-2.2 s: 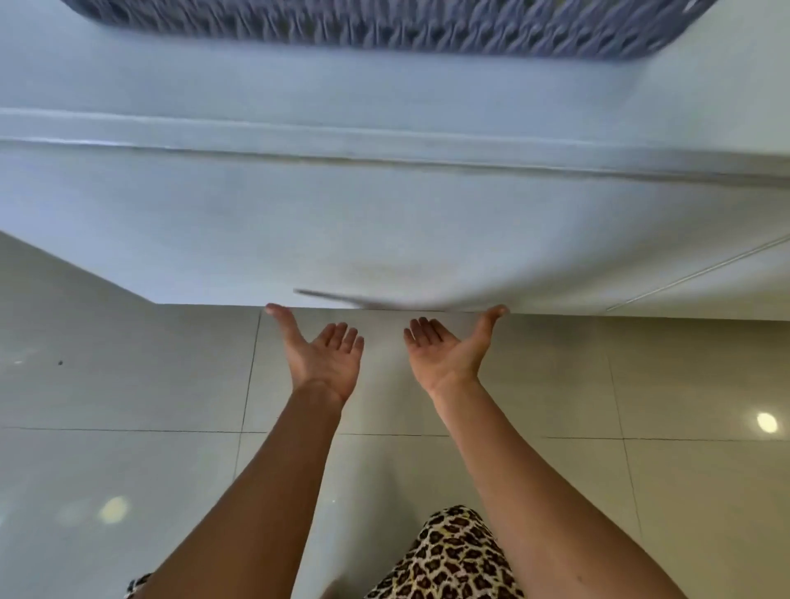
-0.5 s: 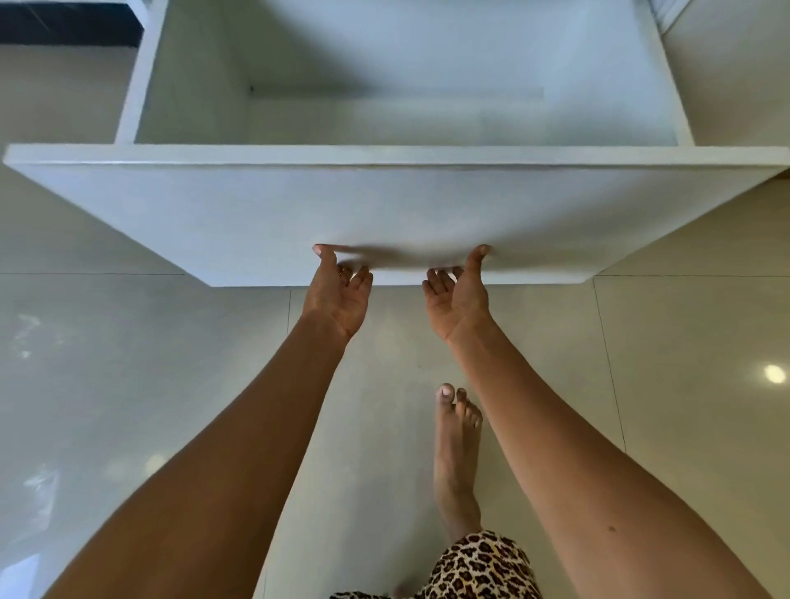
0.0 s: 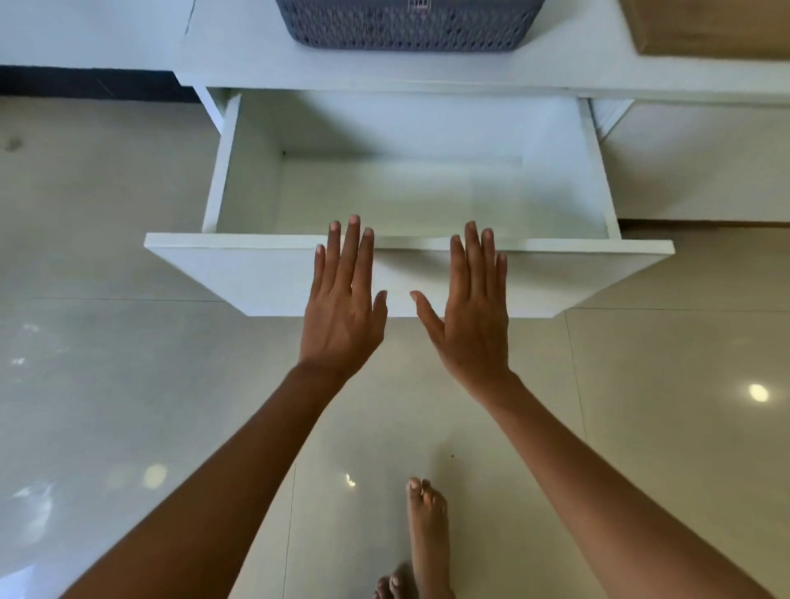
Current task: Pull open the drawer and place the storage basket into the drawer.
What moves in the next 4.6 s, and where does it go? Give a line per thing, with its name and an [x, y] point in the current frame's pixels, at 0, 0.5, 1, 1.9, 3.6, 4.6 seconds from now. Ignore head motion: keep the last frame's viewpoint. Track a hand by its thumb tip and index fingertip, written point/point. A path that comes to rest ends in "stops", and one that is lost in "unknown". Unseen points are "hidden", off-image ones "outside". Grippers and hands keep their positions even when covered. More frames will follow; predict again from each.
white drawer: [407, 247] [409, 253] [411, 336] [413, 354] stops
gray storage basket of spray bottles: [407, 20] [407, 20] [407, 20] [407, 20] [412, 41] [431, 230]
spray bottle with light blue and pink nozzle: hidden hidden hidden outside outside [524, 132]
left hand: [380, 283]/[360, 227] [372, 298]/[362, 231] [352, 393]/[361, 314] [350, 402]/[364, 308] outside [257, 166]/[288, 174]
right hand: [418, 280]/[457, 231] [425, 284]/[455, 233] [427, 376]/[458, 316] [423, 379]/[457, 305] outside [603, 166]/[584, 177]

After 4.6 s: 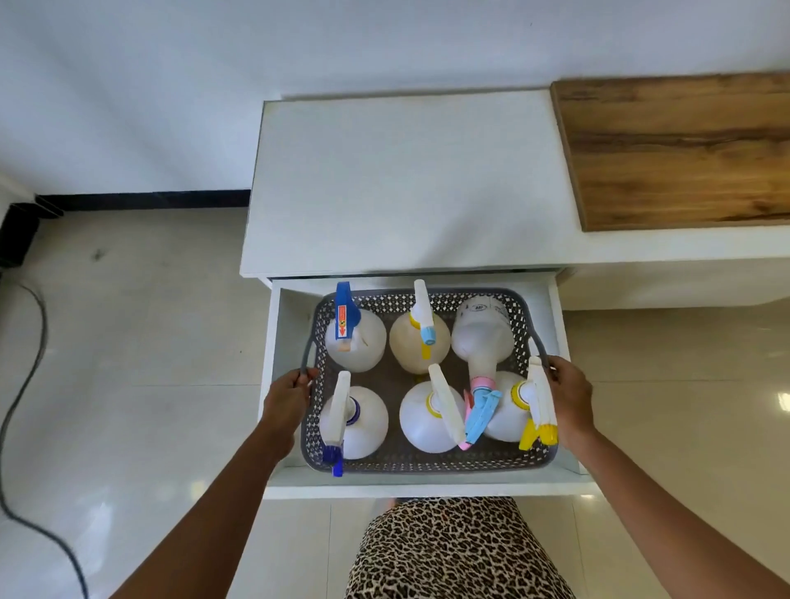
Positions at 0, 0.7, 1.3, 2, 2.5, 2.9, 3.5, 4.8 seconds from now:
white drawer: [420, 484] [420, 484] [420, 484] [420, 484] [420, 484] [420, 484] [420, 484] [421, 430]
gray storage basket of spray bottles: [426, 383] [415, 366] stops
spray bottle with light blue and pink nozzle: [483, 346] [466, 346] [464, 356] [459, 356] [461, 353] [466, 358] [467, 350] [464, 270]
left hand: [305, 376]/[325, 378] [331, 368]/[344, 367] [335, 374]/[344, 370] [331, 359]/[336, 357] [344, 369]/[344, 364] [343, 357]/[345, 354] [346, 363]/[348, 363] [370, 526]/[365, 481]
right hand: [541, 362]/[531, 361] [497, 357]/[497, 359] [493, 367]/[493, 370] [450, 361]/[455, 350] [449, 382]/[445, 375] [471, 338]/[461, 343] [479, 318]/[470, 311] [418, 514]/[449, 473]

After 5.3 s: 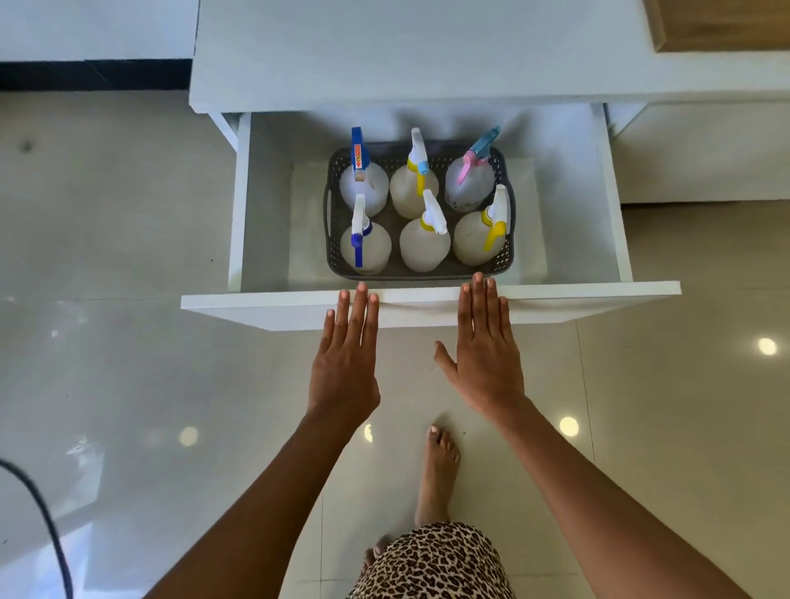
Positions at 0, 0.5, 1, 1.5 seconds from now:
white drawer: [426, 298] [425, 217] [421, 153] [411, 156]
left hand: [368, 359]/[368, 293] [367, 271]/[364, 194] [376, 200]/[361, 118] [366, 193]/[356, 121]
right hand: [441, 342]/[472, 283] [427, 257]/[463, 192] [419, 176]/[461, 118] [417, 160]/[458, 136]

